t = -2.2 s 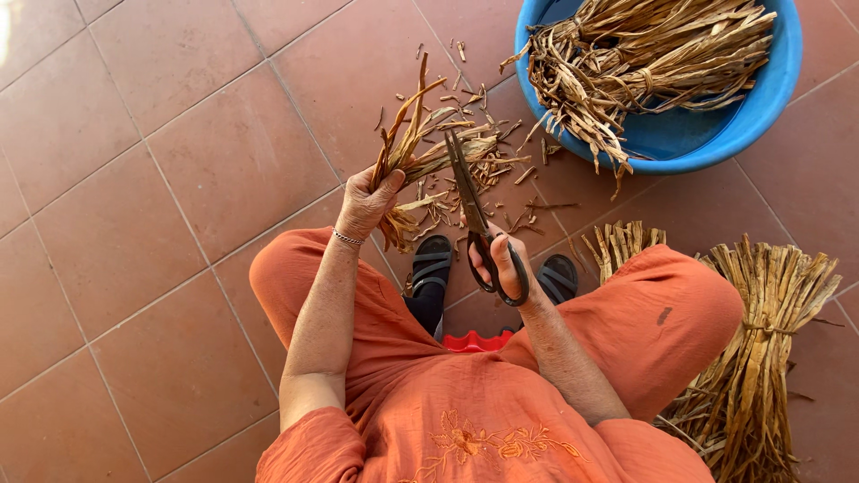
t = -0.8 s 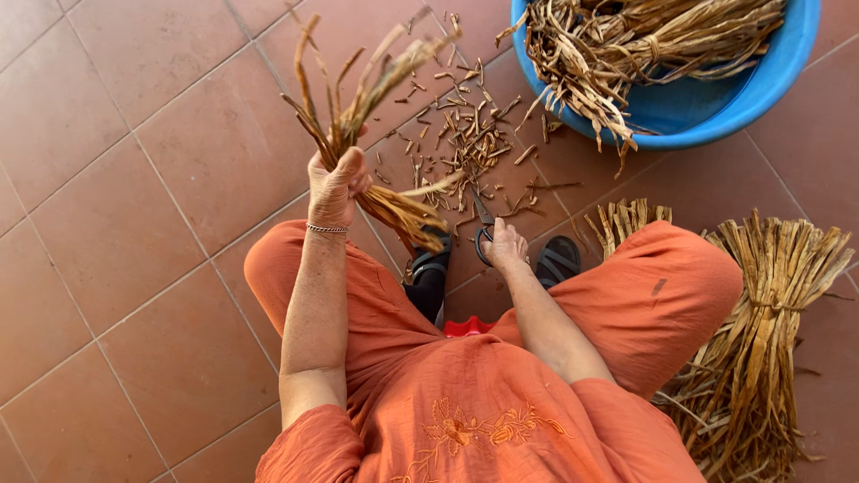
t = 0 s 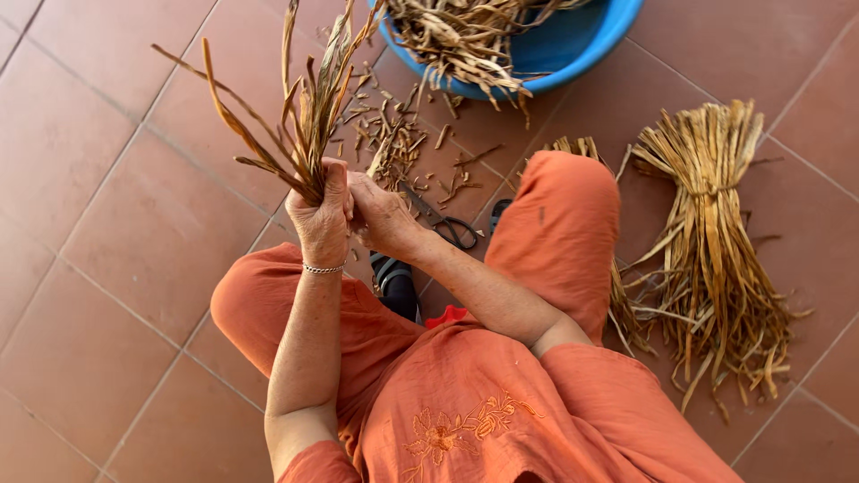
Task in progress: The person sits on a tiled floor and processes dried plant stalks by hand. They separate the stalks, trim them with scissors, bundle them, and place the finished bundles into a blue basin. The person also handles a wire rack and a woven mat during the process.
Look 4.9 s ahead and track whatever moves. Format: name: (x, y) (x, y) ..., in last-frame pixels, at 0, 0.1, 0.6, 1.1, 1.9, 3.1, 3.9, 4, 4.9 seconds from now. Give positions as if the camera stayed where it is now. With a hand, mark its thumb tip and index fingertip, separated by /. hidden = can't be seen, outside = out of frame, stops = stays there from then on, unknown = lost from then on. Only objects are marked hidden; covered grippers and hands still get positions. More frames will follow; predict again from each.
bundle of golden dried stalks: (317, 168) (316, 163) (628, 124) (588, 258) (572, 267) (686, 218) (511, 13) (488, 36) (389, 75)
left hand: (333, 169)/(340, 169) (346, 161)/(343, 155) (385, 145)/(352, 97) (388, 149)/(375, 119) (405, 157)/(402, 136) (522, 138)/(527, 114) (511, 96)/(514, 24) (495, 91)/(495, 36) (411, 85)/(418, 66)
right hand: (347, 222)/(341, 186) (346, 201)/(347, 185) (660, 140)/(640, 129) (610, 256)/(601, 250) (523, 262)/(594, 235) (659, 212)/(662, 199) (476, 33)/(452, 2) (449, 38)/(422, 13) outside

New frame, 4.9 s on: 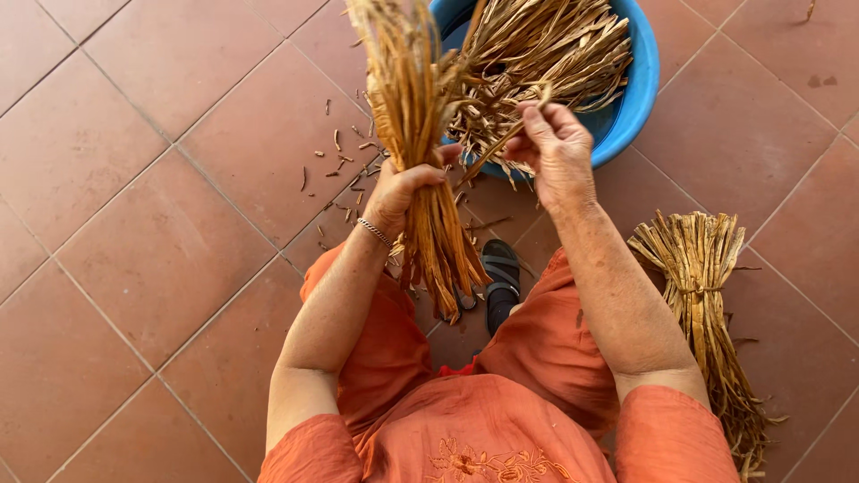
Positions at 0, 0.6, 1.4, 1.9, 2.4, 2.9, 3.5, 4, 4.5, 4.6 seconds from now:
bundle of golden dried stalks: (419, 161) (433, 161) (478, 176) (483, 194) (478, 190) (460, 180) (438, 179) (462, 187) (467, 201) (467, 198)
left hand: (437, 173)/(446, 157) (455, 172)/(458, 153) (476, 200)/(462, 192) (485, 223)/(472, 197) (475, 185)/(477, 173) (442, 154)/(441, 153) (417, 155)/(424, 161) (441, 170)/(441, 165) (456, 201)/(454, 186) (451, 203)/(454, 186)
right hand: (530, 112)/(523, 113) (482, 138)/(490, 132) (451, 194)/(450, 187) (468, 178)/(478, 171) (481, 161)/(493, 148) (470, 190)/(470, 169) (465, 206)/(462, 197) (453, 213)/(451, 202) (465, 207)/(465, 200) (458, 211)/(460, 203)

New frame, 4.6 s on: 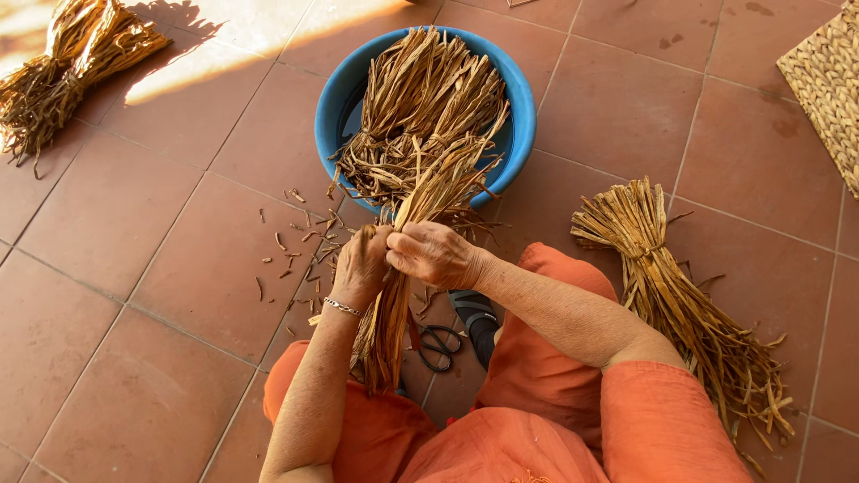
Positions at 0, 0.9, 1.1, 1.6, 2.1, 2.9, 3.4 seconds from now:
bundle of golden dried stalks: (400, 244) (411, 244) (409, 244) (409, 244) (411, 248) (417, 234) (415, 240)
left hand: (393, 253)/(388, 237) (389, 249)/(393, 235) (392, 250)/(391, 237) (396, 254)/(396, 238) (398, 255)/(399, 246) (403, 228)/(397, 223) (410, 241)/(404, 244)
right hand: (391, 258)/(390, 251) (401, 244)/(396, 232) (403, 242)/(395, 235) (395, 250)/(396, 244) (398, 253)/(399, 245) (417, 241)/(418, 236) (421, 243)/(421, 237)

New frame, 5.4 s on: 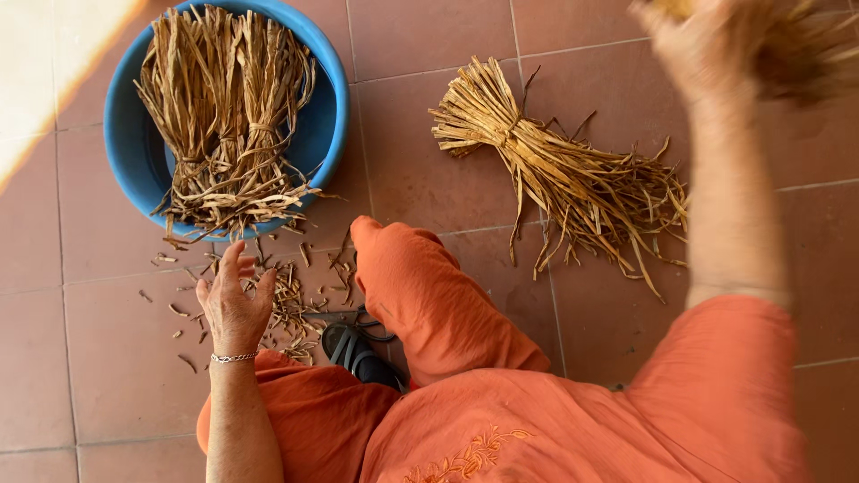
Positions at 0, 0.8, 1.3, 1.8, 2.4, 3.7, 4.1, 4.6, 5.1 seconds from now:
bundle of golden dried stalks: hidden (536, 137) (520, 126) stops
left hand: (273, 274)/(243, 242) (287, 267)/(270, 242) (356, 203)/(337, 168) (371, 191)/(365, 161) (361, 132)/(357, 124) (385, 57)/(385, 37) (411, 97)/(412, 75) (457, 89)/(466, 63) (459, 70)/(466, 51)

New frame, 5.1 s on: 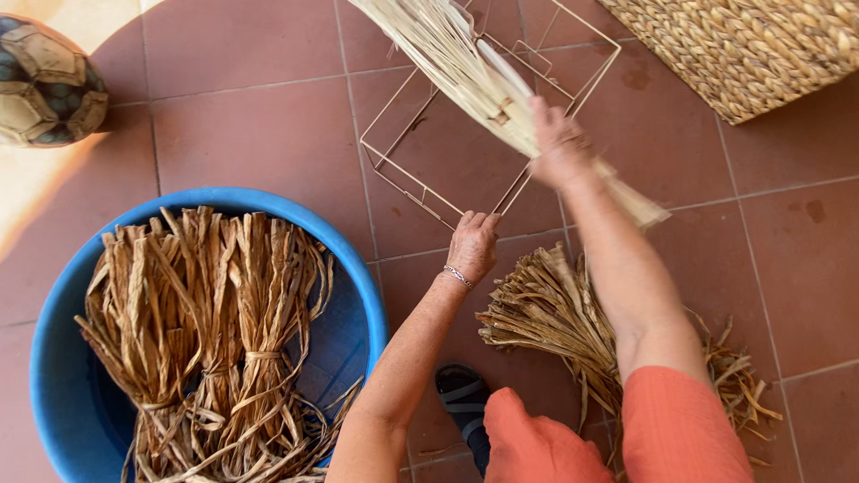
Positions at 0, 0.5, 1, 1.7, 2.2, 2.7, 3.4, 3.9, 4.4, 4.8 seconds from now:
blue plastic basin: (208, 360) (208, 360) (208, 360) (225, 334) (229, 359) (243, 388) (225, 412) (224, 404) stops
wire rack frame: (490, 107) (546, 142) (512, 168) (470, 175) stops
bundle of pale cream strips: (499, 105) (562, 137) (587, 151) (550, 199) stops
tied bundle of brown dried stalks: (263, 356) (263, 356) (263, 356) (263, 356) (263, 356) (263, 356) (314, 395) (281, 416) (279, 425) (302, 438)
left hand: (489, 237)/(497, 218) (508, 277)/(522, 265) (483, 289)/(490, 265) (362, 396)/(351, 376) (312, 476)/(311, 458) outside (319, 378)/(311, 367) (320, 401)/(287, 367) (332, 419)/(284, 367) (335, 464)/(293, 413)
right hand: (537, 162)/(538, 98) (637, 219)/(645, 146) (587, 207)/(618, 128) (390, 318)/(377, 320) (376, 405)/(367, 406) (402, 442)/(393, 444) (385, 437)/(380, 428) (399, 351)/(393, 349) (358, 353)/(350, 336) (365, 403)/(304, 387)

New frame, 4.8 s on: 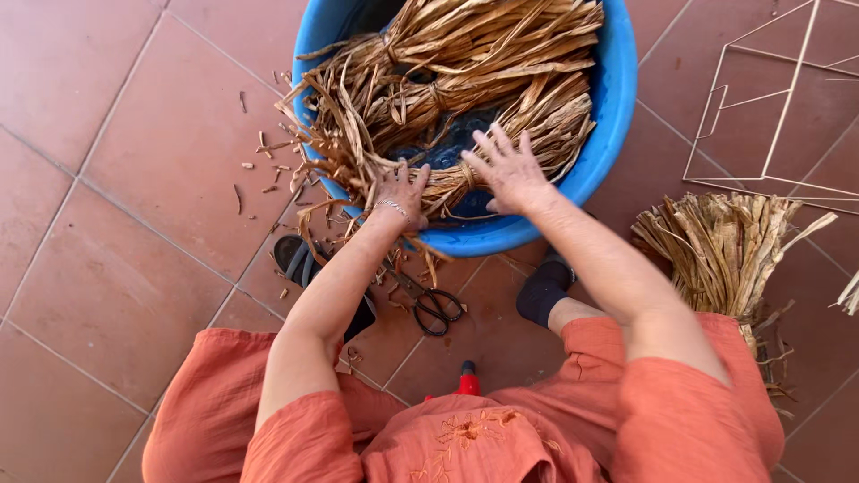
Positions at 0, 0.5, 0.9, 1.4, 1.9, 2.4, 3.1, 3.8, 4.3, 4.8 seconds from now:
tied bundle of brown dried stalks: (459, 174) (468, 161) (475, 115) (468, 55) (494, 38) (468, 58) (382, 143) (381, 143) (392, 144) (396, 148)
left hand: (424, 223)/(426, 161) (412, 209)/(418, 144) (366, 125)/(375, 118) (480, 99)/outside (428, 118)/(385, 52) (338, 100)/(359, 43) (321, 174)/(313, 118) (370, 179)/(368, 175) (409, 151)/(403, 146) (405, 149)/(400, 146)
right hand: (492, 203)/(468, 147) (489, 153)/(471, 130) (506, 126)/(500, 96) (508, 61)/(495, 19) (551, 40)/outside (529, 72)/(505, 28) (403, 160)/(409, 146) (413, 153)/(417, 154) (424, 151)/(426, 153) (420, 165)/(429, 163)

